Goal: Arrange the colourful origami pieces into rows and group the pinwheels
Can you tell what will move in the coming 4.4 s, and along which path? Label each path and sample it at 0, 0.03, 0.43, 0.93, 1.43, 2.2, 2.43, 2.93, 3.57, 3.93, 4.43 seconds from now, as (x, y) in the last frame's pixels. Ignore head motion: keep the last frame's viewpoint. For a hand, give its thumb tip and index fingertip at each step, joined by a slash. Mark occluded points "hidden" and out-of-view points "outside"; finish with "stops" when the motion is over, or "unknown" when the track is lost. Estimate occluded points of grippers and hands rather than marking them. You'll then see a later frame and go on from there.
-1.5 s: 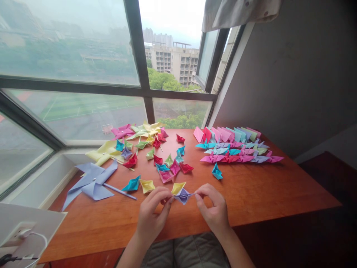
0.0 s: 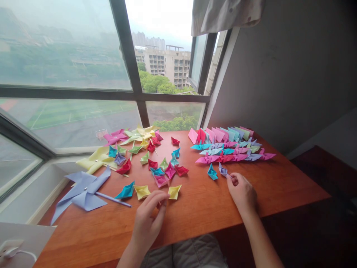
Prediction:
lavender paper boat: (223, 171) (223, 171) (222, 173) (222, 172) (215, 178) (186, 193) (185, 198) (190, 206) (190, 209) (192, 209) (189, 207)
left hand: (164, 203)/(171, 199) (165, 202)/(171, 199) (165, 202)/(171, 199) (165, 202)/(171, 200) (175, 205)/(181, 197) (185, 196)/(181, 182) (180, 197)/(183, 194) (180, 209)/(185, 209) (181, 212)/(186, 212) (180, 211)/(183, 214) (178, 210)/(178, 211)
right hand: (229, 177)/(230, 178) (228, 177)/(230, 178) (228, 178)/(229, 181) (227, 176)/(228, 179) (222, 183)/(222, 186) (196, 198)/(195, 203) (195, 200)/(193, 204) (200, 206)/(198, 209) (200, 209)/(197, 211) (204, 207)/(202, 212) (204, 203)/(203, 210)

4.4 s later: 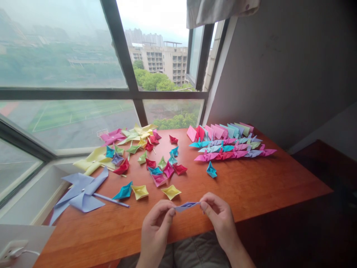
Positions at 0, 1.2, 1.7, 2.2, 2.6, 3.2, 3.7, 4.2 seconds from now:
lavender paper boat: (187, 206) (188, 212) (189, 210) (200, 202) (200, 205) (227, 170) (219, 171) (212, 178)
left hand: (175, 210)/(176, 211) (180, 216)/(183, 215) (179, 212)/(182, 212) (179, 213)/(182, 212) (179, 214)/(183, 213) (179, 214)/(183, 213) (179, 215)/(183, 214) (176, 213)/(180, 209)
right hand: (202, 202)/(201, 209) (194, 218)/(185, 207) (194, 210)/(191, 213) (204, 208)/(199, 193) (214, 210)/(209, 203) (236, 181)/(234, 181) (225, 177)/(227, 175) (224, 186)/(222, 188)

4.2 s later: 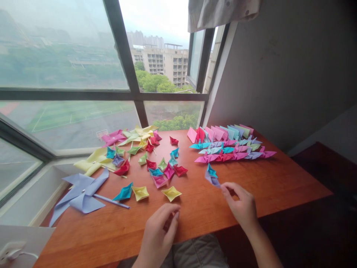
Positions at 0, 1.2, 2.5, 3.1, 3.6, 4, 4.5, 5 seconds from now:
lavender paper boat: (213, 179) (187, 212) (187, 211) (188, 211) (188, 210) (189, 211) (191, 209) (197, 208)
left hand: (177, 215)/(180, 210) (178, 215)/(182, 215) (182, 213)/(185, 214) (184, 215)/(189, 212) (183, 212)/(189, 210) (183, 213)/(189, 211) (186, 211)/(191, 212) (189, 209)/(192, 212)
right hand: (224, 188)/(222, 190) (194, 211)/(192, 214) (191, 210)/(190, 217) (193, 208)/(190, 213) (194, 209)/(191, 212) (192, 209)/(191, 213) (194, 207)/(190, 209) (206, 208)/(203, 204)

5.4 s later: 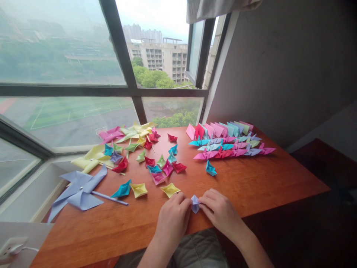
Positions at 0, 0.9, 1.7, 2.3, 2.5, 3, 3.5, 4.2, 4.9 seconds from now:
left hand: (189, 205)/(192, 208) (190, 203)/(192, 208) (189, 205)/(193, 204) (188, 200)/(188, 200) (187, 201)/(189, 200) (187, 204)/(191, 202) (188, 202)/(192, 200) (189, 206)/(194, 207) (184, 200)/(187, 203)
right hand: (201, 204)/(199, 208) (199, 202)/(198, 207) (195, 203)/(192, 204) (195, 206)/(191, 200) (194, 205)/(192, 203) (194, 204)/(191, 206) (197, 202)/(192, 200) (197, 204)/(194, 206) (212, 199)/(211, 204)

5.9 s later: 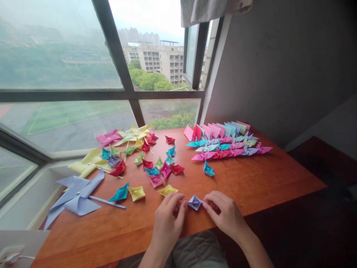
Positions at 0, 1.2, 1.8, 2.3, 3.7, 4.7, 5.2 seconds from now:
lavender paper boat: (195, 203) (218, 168) stops
yellow paper boat: (167, 191) (167, 191) (167, 191) (167, 191) (167, 191) (188, 184) (231, 166)
left hand: (184, 202)/(187, 200) (184, 204)/(189, 202) (185, 205)/(189, 204) (185, 205)/(189, 204) (183, 206)/(188, 205) (160, 199)/(162, 198) (165, 200)/(168, 199)
right hand: (206, 203)/(205, 205) (223, 173)/(227, 175) (222, 170)/(224, 175) (222, 173)/(223, 175) (218, 183)/(215, 180) (198, 193)/(196, 197) (238, 173)/(236, 172)

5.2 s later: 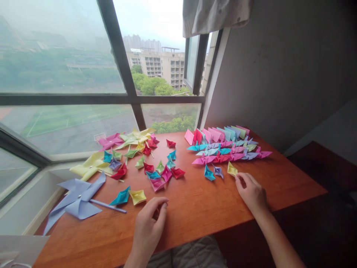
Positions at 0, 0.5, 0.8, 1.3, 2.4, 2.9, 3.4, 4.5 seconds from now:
red paper boat: (178, 173) (178, 173) (178, 173) (178, 173) (237, 169) (240, 169) stops
left hand: (166, 204)/(169, 203) (166, 204)/(169, 203) (166, 204)/(169, 203) (166, 204)/(169, 202) (142, 202)/(141, 196) (151, 207)/(154, 200) (150, 206)/(152, 199) (142, 204)/(141, 204)
right hand: (238, 177)/(237, 177) (234, 176)/(233, 174) (236, 176)/(235, 172) (192, 183)/(188, 176) (246, 178)/(244, 176) (247, 174)/(246, 173) (247, 174)/(245, 171) (229, 190)/(226, 184)

